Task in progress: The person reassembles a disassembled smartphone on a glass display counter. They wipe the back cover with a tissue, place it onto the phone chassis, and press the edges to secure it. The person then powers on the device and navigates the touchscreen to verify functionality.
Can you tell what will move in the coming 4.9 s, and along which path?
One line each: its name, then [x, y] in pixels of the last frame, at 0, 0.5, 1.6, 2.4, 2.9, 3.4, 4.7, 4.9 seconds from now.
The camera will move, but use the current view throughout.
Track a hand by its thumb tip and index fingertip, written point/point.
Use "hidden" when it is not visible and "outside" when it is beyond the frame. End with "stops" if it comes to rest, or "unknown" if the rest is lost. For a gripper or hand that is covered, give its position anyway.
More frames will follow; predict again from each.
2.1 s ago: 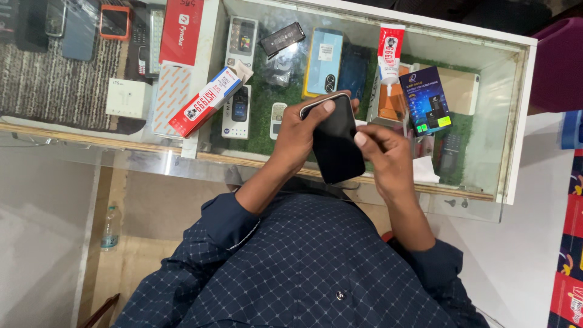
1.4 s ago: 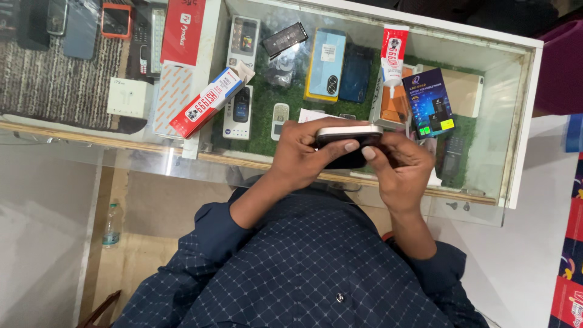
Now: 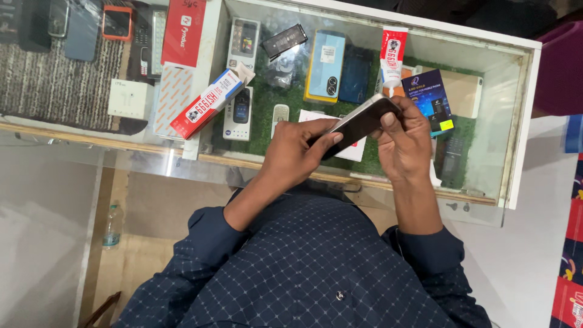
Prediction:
black-screened iPhone with silver frame: [353, 127] [355, 124] [353, 131] [350, 131] [344, 146] [352, 140] [370, 145] [365, 149]
left hand: [338, 136]/[341, 123] [342, 131]/[343, 112] [330, 125]/[332, 115] [342, 134]/[343, 121] [328, 141]/[335, 128] [338, 138]/[343, 122] [357, 147]/[364, 129] [352, 145]/[356, 129]
right hand: [386, 114]/[389, 99] [388, 118]/[393, 106] [375, 128]/[380, 116] [367, 131]/[372, 119] [359, 153]/[371, 147] [368, 139]/[377, 119] [380, 148]/[389, 132] [394, 147]/[389, 127]

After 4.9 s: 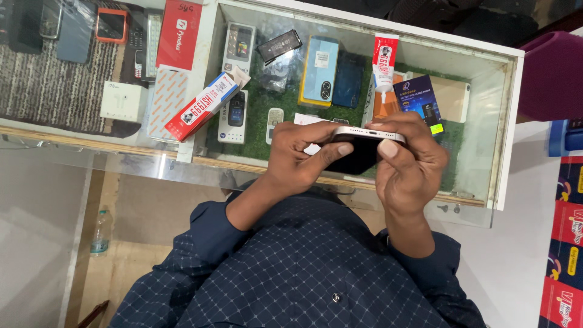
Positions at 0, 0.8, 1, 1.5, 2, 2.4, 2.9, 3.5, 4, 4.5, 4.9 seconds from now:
black-screened iPhone with silver frame: [360, 150] [351, 150] [354, 137] [359, 135] [359, 136] [358, 128] [364, 126] [348, 124] [344, 123] [343, 131] [341, 128]
left hand: [347, 147]/[350, 131] [338, 130]/[349, 121] [341, 134]/[347, 121] [343, 135]/[353, 123] [339, 145]/[347, 125] [333, 137]/[338, 122] [334, 134]/[334, 113] [333, 119]/[333, 102] [340, 121]/[339, 108] [342, 131]/[339, 93] [336, 128]/[333, 98]
right hand: [387, 149]/[382, 129] [365, 129]/[370, 113] [370, 133]/[375, 116] [364, 139]/[375, 124] [386, 137]/[394, 128] [389, 130]/[400, 115] [400, 127]/[410, 118] [370, 130]/[373, 118] [356, 132]/[347, 124] [357, 133]/[345, 122] [353, 132]/[356, 104]

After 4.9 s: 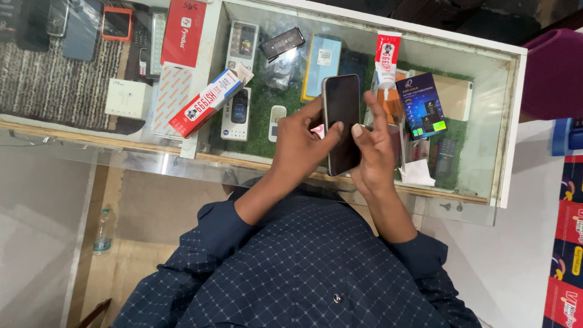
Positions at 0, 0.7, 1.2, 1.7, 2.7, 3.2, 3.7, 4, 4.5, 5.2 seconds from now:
black-screened iPhone with silver frame: [343, 124] [329, 134] [319, 149] [334, 132] [334, 122] stops
left hand: [338, 124]/[335, 94] [319, 113]/[320, 102] [321, 123]/[320, 115] [324, 107]/[329, 101] [316, 109]/[324, 100] [317, 110]/[324, 100] [318, 111]/[325, 100] [316, 110]/[325, 102] [314, 124]/[326, 105] [312, 124]/[324, 106]
right hand: [356, 128]/[359, 101] [343, 141]/[349, 118] [342, 134]/[303, 143] [357, 117]/[317, 125] [354, 106]/[317, 112] [354, 109]/[318, 114] stops

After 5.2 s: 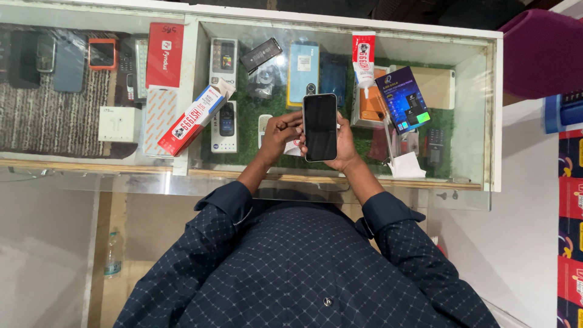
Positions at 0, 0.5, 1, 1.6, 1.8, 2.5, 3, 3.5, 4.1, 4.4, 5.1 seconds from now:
black-screened iPhone with silver frame: [321, 128] [320, 127] [321, 128] [321, 128] [321, 128] [320, 127] [314, 123] [318, 119] [313, 115] [313, 113] [321, 115]
left hand: [299, 129]/[309, 110] [299, 129]/[309, 111] [300, 128]/[309, 111] [300, 128]/[311, 110] [300, 128]/[310, 109] [305, 125]/[311, 112] [302, 115]/[308, 108] [300, 116]/[304, 102] [297, 110]/[301, 100] [296, 109]/[301, 100] [305, 114]/[307, 96]
right hand: [339, 110]/[304, 121] [339, 111]/[304, 121] [340, 111]/[304, 123] [340, 111]/[305, 122] [339, 111]/[304, 122] [340, 109]/[305, 115] [316, 126]/[311, 121] [322, 132]/[315, 116] [321, 127]/[317, 111] [320, 125]/[319, 107] [336, 110]/[338, 105]

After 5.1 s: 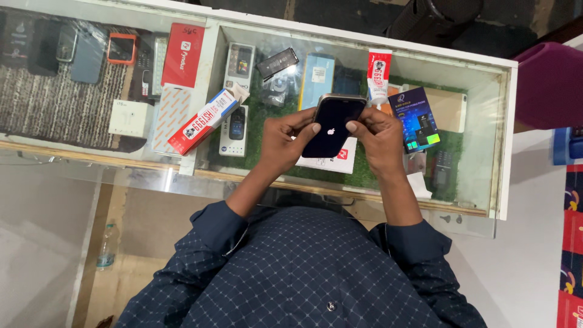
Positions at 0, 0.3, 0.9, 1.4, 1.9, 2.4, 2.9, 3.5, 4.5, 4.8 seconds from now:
black-screened iPhone with silver frame: [332, 128] [334, 125] [328, 127] [306, 110] [309, 109] [310, 107] [314, 114] [323, 117] [349, 133] [350, 130]
left hand: [317, 126]/[321, 107] [314, 124]/[318, 106] [320, 129]/[323, 109] [293, 107]/[296, 102] [296, 108]/[300, 105] [297, 108]/[302, 105] [291, 109]/[304, 115] [299, 111]/[312, 120] [325, 140]/[319, 129] [329, 138]/[322, 128]
right hand: [348, 123]/[350, 119] [348, 124]/[354, 123] [341, 121]/[345, 111] [337, 126]/[342, 119] [336, 129]/[341, 120] [331, 128]/[332, 121] [346, 123]/[356, 103] [338, 132]/[345, 120] [376, 156]/[393, 141] [378, 156]/[396, 141]

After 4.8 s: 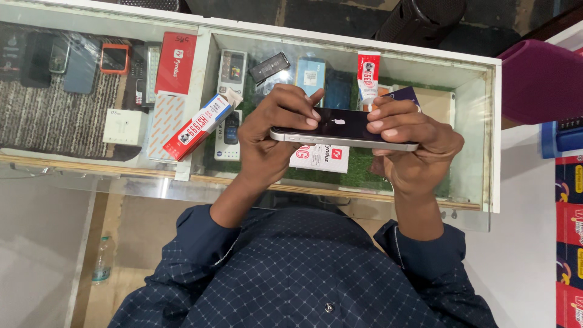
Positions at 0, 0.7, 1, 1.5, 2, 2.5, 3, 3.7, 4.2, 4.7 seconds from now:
black-screened iPhone with silver frame: [342, 128] [348, 112] [348, 110] [347, 108] [346, 115] [347, 113] [336, 112] [342, 96] [340, 98] [344, 109]
left hand: [322, 135]/[314, 126] [331, 131]/[323, 115] [330, 126]/[322, 112] [310, 104]/[309, 79] [324, 117]/[337, 106] [325, 119]/[336, 110] [317, 113]/[307, 99] [287, 102]/[304, 91] [295, 101]/[300, 94] [319, 114]/[327, 93]
right hand: [370, 152]/[386, 136] [377, 137]/[382, 122] [377, 132]/[381, 115] [377, 122]/[383, 113] [360, 124]/[367, 111] [373, 120]/[368, 120] [366, 119]/[374, 103] [374, 107]/[378, 92] [364, 107]/[375, 94] [354, 118]/[357, 108]

